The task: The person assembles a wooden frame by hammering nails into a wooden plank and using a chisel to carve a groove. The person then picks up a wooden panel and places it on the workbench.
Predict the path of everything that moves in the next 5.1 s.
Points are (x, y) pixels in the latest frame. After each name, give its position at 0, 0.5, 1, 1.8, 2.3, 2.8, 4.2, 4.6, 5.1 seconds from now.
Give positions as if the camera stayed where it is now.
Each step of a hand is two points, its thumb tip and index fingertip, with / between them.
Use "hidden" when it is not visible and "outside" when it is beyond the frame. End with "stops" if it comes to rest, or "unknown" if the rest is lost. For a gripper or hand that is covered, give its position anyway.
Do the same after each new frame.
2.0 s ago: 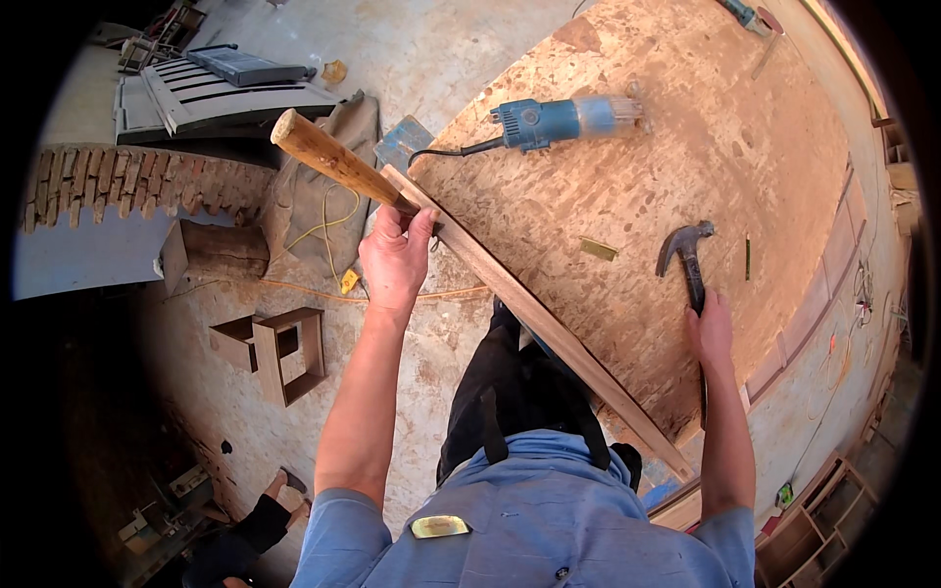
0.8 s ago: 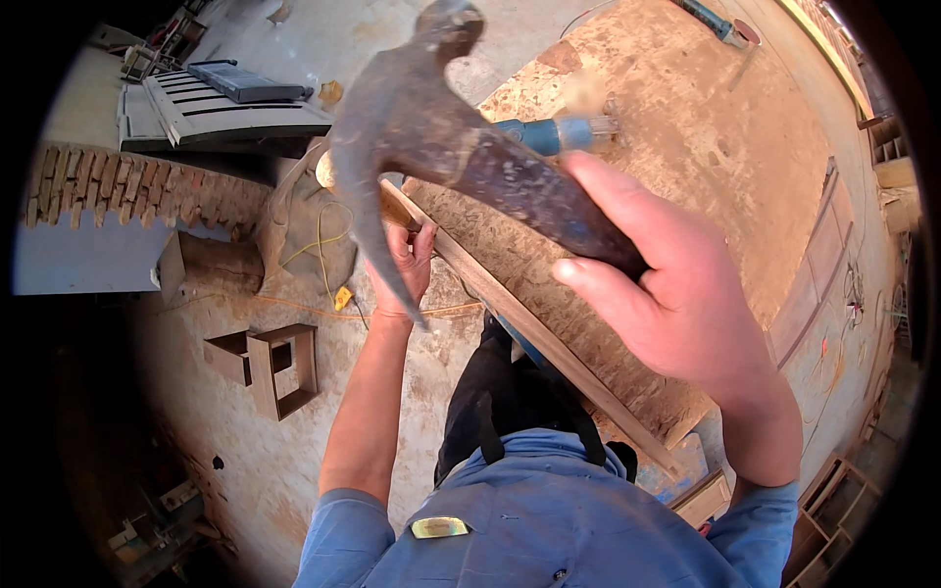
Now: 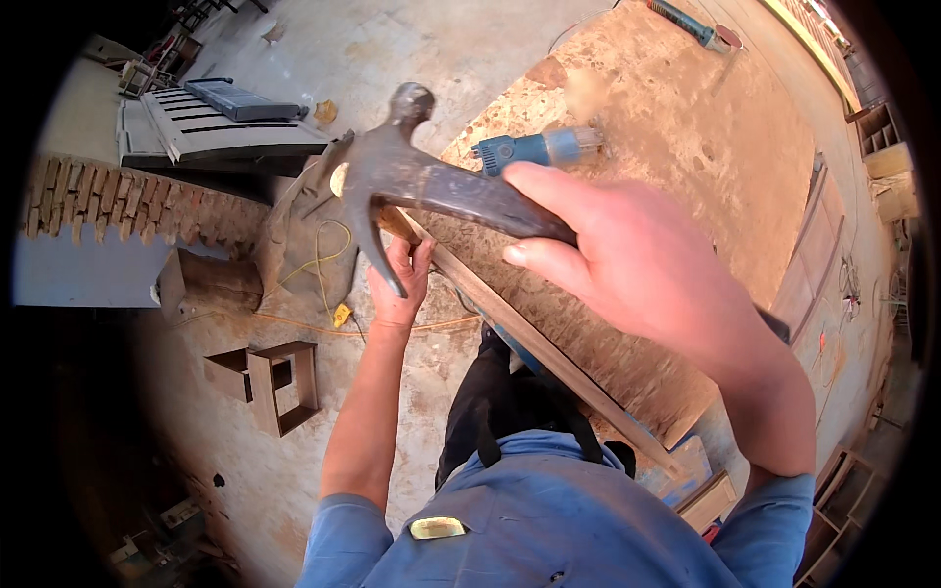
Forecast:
claw hammer with black handle: (500, 206) (599, 326) (594, 339) (592, 337) (590, 334) (585, 303) (389, 138) (551, 249) (592, 347)
chisel with wooden handle: (388, 219) (331, 198) (330, 170) (338, 171) (338, 169) (345, 165) (395, 186) (325, 183) (327, 227)
left hand: (429, 245)/(417, 241) (401, 223)/(396, 217) (391, 203)/(384, 207) (395, 207)/(387, 215) (396, 207)/(387, 214) (401, 212)/(389, 215) (418, 218)/(401, 224) (390, 209)/(393, 208) (398, 230)/(395, 223)
right hand: (535, 250)/(541, 205) (599, 355)/(600, 329) (593, 364)/(594, 335) (590, 361)/(592, 334) (590, 358)/(590, 331) (585, 327)/(585, 298) (410, 166)/(438, 126) (553, 283)/(553, 241) (591, 375)/(592, 345)

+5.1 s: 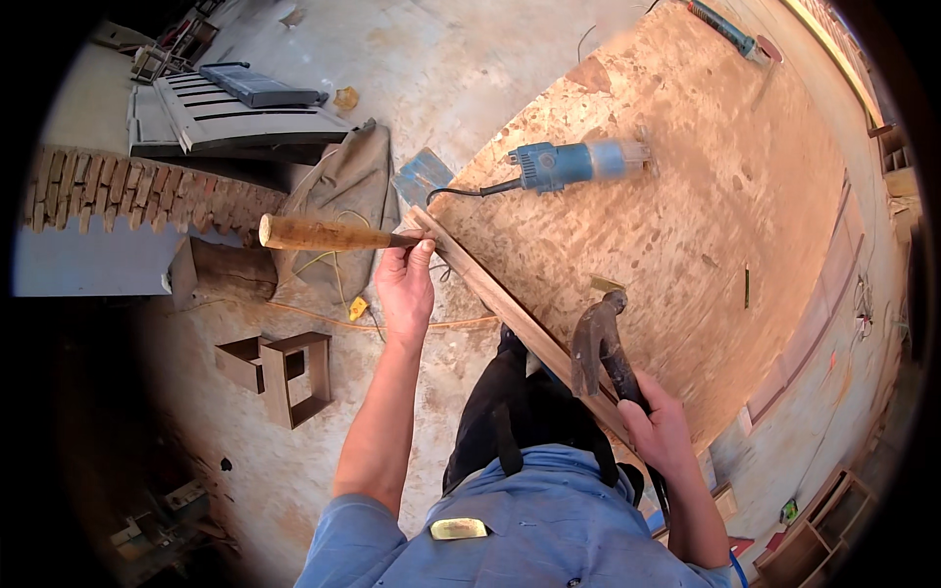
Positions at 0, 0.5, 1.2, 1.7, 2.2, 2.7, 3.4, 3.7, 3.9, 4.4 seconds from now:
claw hammer with black handle: (623, 376) (621, 373) (621, 372) (621, 365) (619, 327) (498, 236) (615, 269) (639, 306) (643, 311) (621, 284)
chisel with wooden handle: (347, 237) (346, 247) (346, 249) (360, 250) (374, 242) (369, 232) (363, 219) (365, 246) (362, 240) (371, 237)
right hand: (621, 405)/(623, 374) (619, 402)/(622, 369) (621, 399)/(621, 368) (622, 392)/(622, 362) (622, 360)/(623, 321) (540, 294)/(522, 211) (621, 315)/(625, 248) (644, 344)/(651, 299) (649, 348)/(655, 303) (628, 327)/(633, 271)

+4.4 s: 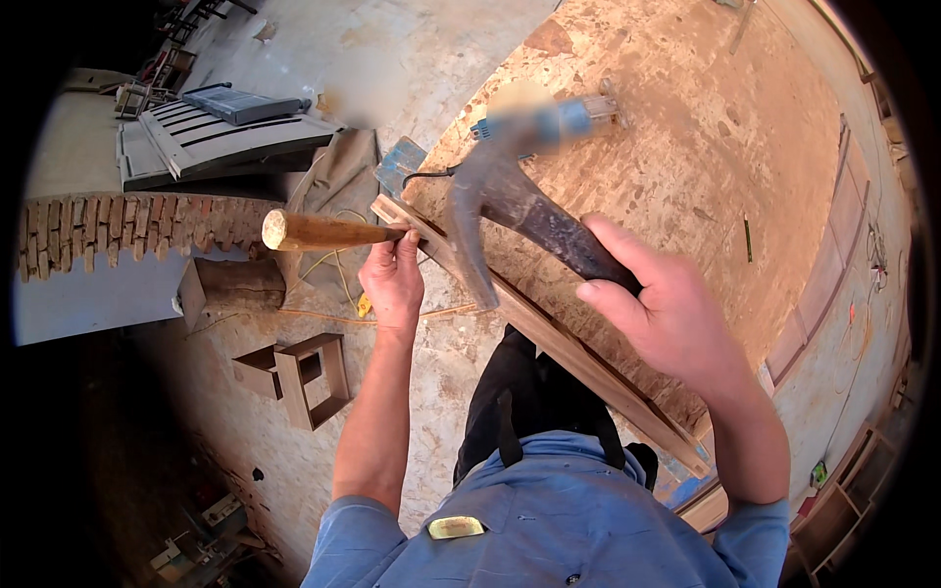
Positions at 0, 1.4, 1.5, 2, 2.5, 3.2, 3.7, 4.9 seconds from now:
claw hammer with black handle: (573, 243) (410, 201) (435, 225) (572, 234) (580, 238) (418, 203) (711, 348) (630, 549)
chisel with wooden handle: (341, 232) (354, 226) (352, 226) (346, 229) (351, 228) (364, 227) (309, 215) (663, 390)
left hand: (410, 233)/(407, 228) (414, 238)/(408, 229) (418, 236)/(412, 229) (417, 234)/(409, 229) (421, 236)/(414, 230) (427, 243)/(420, 231) (390, 218)/(394, 213) (677, 423)/(672, 419)
right hand: (586, 289)/(588, 228) (462, 270)/(436, 178) (467, 271)/(443, 188) (588, 283)/(589, 212) (596, 289)/(598, 219) (488, 291)/(485, 214) (694, 379)/(706, 322) (620, 556)/(637, 540)

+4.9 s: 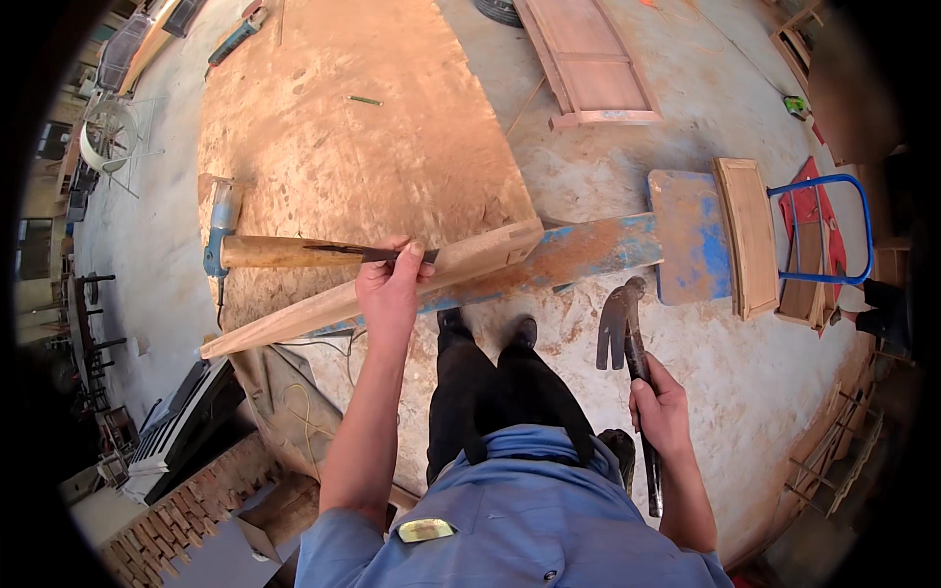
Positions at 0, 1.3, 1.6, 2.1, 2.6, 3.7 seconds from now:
claw hammer with black handle: (638, 367) (631, 359) (631, 361) (631, 358) (626, 303) (467, 217)
chisel with wooden handle: (335, 253) (352, 256) (352, 256) (353, 256) (360, 251) (345, 237)
left hand: (413, 246)/(410, 249) (433, 256)/(428, 257) (434, 256)/(428, 257) (437, 255)/(430, 258) (444, 254)/(433, 257) (443, 262)/(440, 257)
right hand: (632, 385)/(636, 352) (629, 373)/(626, 345) (628, 374)/(626, 346) (628, 372)/(626, 346) (626, 334)/(627, 291) (508, 285)/(518, 234)

